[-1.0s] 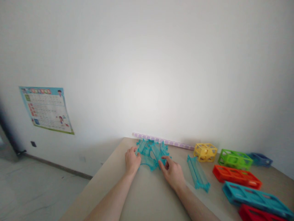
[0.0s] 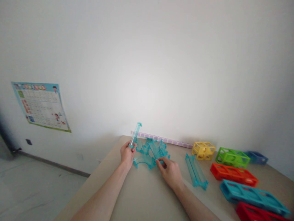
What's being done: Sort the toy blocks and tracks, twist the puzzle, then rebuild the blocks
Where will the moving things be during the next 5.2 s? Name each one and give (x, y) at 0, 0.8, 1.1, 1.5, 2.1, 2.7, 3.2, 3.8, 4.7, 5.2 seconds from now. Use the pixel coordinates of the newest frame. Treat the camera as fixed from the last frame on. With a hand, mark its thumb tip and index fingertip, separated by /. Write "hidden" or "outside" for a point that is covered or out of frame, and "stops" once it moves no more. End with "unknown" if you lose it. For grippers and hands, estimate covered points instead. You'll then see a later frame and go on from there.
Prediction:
straight translucent teal track: (136, 135) (141, 137) (142, 139) (142, 139) (142, 139) (142, 139) (143, 140) (146, 142) (149, 144) (149, 146)
straight translucent teal track: (156, 152) (156, 151) (156, 152) (157, 152) (156, 151) (157, 151) (160, 143) (159, 143) (154, 144) (152, 146)
left hand: (135, 144)/(135, 142) (142, 151)/(144, 143) (142, 153)/(145, 143) (142, 154)/(146, 145) (142, 154)/(145, 144) (141, 154)/(144, 145) (143, 154)/(146, 145) (150, 156)/(148, 149) (152, 152)/(150, 150) (147, 147)/(143, 139)
right hand: (158, 160)/(158, 162) (157, 160)/(161, 154) (157, 160)/(161, 153) (157, 160)/(161, 157) (157, 160)/(160, 156) (158, 159)/(161, 156) (167, 153)/(164, 155) (166, 154)/(162, 153) (160, 156)/(156, 163) (161, 156)/(157, 156)

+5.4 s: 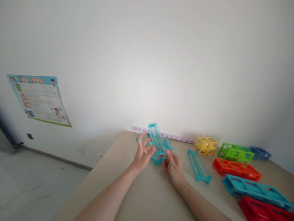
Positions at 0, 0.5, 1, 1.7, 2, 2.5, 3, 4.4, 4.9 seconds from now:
straight translucent teal track: (156, 139) (156, 138) (157, 139) (158, 139) (158, 138) (157, 138) (157, 139) (158, 140) (162, 143)
straight translucent teal track: (158, 139) (158, 139) (160, 141) (161, 140) (160, 140) (160, 140) (160, 140) (160, 140) (164, 144)
left hand: (155, 149)/(148, 134) (158, 151)/(157, 148) (158, 149)/(157, 148) (158, 150)/(157, 147) (158, 151)/(157, 148) (159, 152)/(157, 149) (159, 151)/(157, 149) (161, 157)/(161, 155) (159, 162)/(158, 158)
right hand: (167, 151)/(162, 152) (160, 154)/(160, 152) (159, 155)/(159, 156) (159, 155)/(160, 158) (160, 155)/(160, 159) (160, 154)/(161, 159) (160, 155)/(160, 157) (166, 156)/(162, 151) (161, 155)/(162, 150)

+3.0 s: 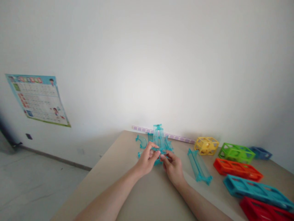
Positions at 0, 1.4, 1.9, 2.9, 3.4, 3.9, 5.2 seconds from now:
straight translucent teal track: (158, 138) (159, 139) (163, 142) (161, 154) (161, 153) (163, 161) (151, 145)
straight translucent teal track: (160, 139) (161, 139) (165, 144) (163, 156) (163, 155) (164, 164) (153, 148)
left hand: (160, 151)/(158, 149) (162, 156)/(162, 155) (160, 162)/(159, 158) (161, 161)/(157, 147) (159, 161)/(154, 143) (166, 172)/(164, 153) (138, 136)/(141, 135)
right hand: (160, 154)/(161, 157) (167, 156)/(162, 151) (162, 155)/(163, 149) (165, 164)/(162, 149) (163, 161)/(160, 149) (162, 163)/(160, 149) (160, 158)/(163, 160)

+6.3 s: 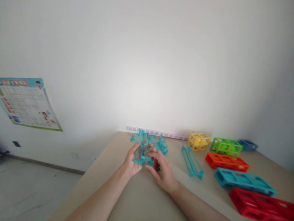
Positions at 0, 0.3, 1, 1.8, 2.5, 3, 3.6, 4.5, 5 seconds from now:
straight translucent teal track: (144, 147) (141, 150) (150, 153) (150, 158) (156, 159) (161, 159) (158, 161) (157, 160) (158, 158)
straight translucent teal track: (145, 149) (143, 151) (152, 154) (151, 159) (157, 160) (162, 160) (159, 163) (159, 162) (159, 159)
straight translucent teal track: (192, 161) (192, 161) (192, 161) (194, 158) (200, 163) (200, 163) (189, 160) (187, 151) (188, 152)
left hand: (141, 143)/(146, 143) (140, 147)/(144, 139) (154, 153)/(153, 150) (152, 152)/(152, 154) (156, 157)/(157, 150) (160, 160)/(160, 152) (156, 154)/(157, 153) (156, 154)/(156, 154) (158, 157)/(156, 151)
right hand: (148, 166)/(149, 156) (145, 175)/(151, 151) (152, 159)/(152, 154) (197, 165)/(189, 155) (158, 174)/(155, 152) (161, 168)/(159, 151) (193, 163)/(189, 159) (182, 152)/(184, 151) (168, 153)/(169, 144)

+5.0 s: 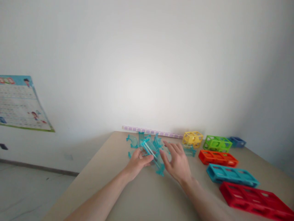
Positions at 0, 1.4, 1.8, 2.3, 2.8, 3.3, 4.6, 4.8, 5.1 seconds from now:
straight translucent teal track: (153, 156) (186, 161) stops
straight translucent teal track: (153, 157) (186, 162) stops
curved translucent teal track: (139, 155) (139, 155) (139, 155) (141, 155) (141, 156) (141, 156) (135, 161) (136, 157) (138, 153)
left hand: (152, 155)/(151, 150) (144, 148)/(147, 147) (136, 146)/(138, 144) (138, 160)/(147, 156) (141, 159)/(146, 159) (140, 159)/(146, 159) (141, 154)/(141, 151) (141, 148)/(138, 146) (141, 144)/(138, 146)
right hand: (163, 151)/(163, 142) (183, 156)/(178, 154) (167, 156)/(159, 151) (160, 161)/(152, 150) (160, 162)/(152, 151) (159, 163)/(152, 150) (159, 165)/(151, 150) (158, 165)/(153, 148) (158, 164)/(154, 148)

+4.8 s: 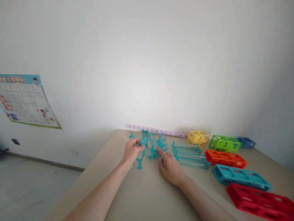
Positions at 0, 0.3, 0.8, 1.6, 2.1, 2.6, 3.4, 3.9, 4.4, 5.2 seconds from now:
curved translucent teal track: (142, 155) (144, 151) (144, 151) (145, 156) (146, 159) (144, 153) (146, 160) (146, 165) (146, 157) (145, 161)
curved translucent teal track: (157, 150) (157, 150) (157, 150) (157, 150) (157, 150) (158, 152) (164, 159) (156, 166) (154, 157) (150, 167)
left hand: (145, 146)/(142, 144) (145, 142)/(142, 144) (144, 142)/(142, 143) (146, 146)/(146, 144) (149, 150)/(147, 151) (142, 141)/(141, 142) (149, 146)/(146, 147) (154, 153)/(150, 152) (150, 149)/(151, 149) (151, 151)/(152, 148)
right hand: (162, 164)/(157, 146) (163, 163)/(158, 147) (162, 164)/(157, 146) (162, 166)/(152, 150) (162, 165)/(153, 150) (162, 157)/(158, 149) (159, 155)/(159, 161) (152, 163)/(155, 164) (155, 161)/(156, 158) (158, 167)/(151, 170)

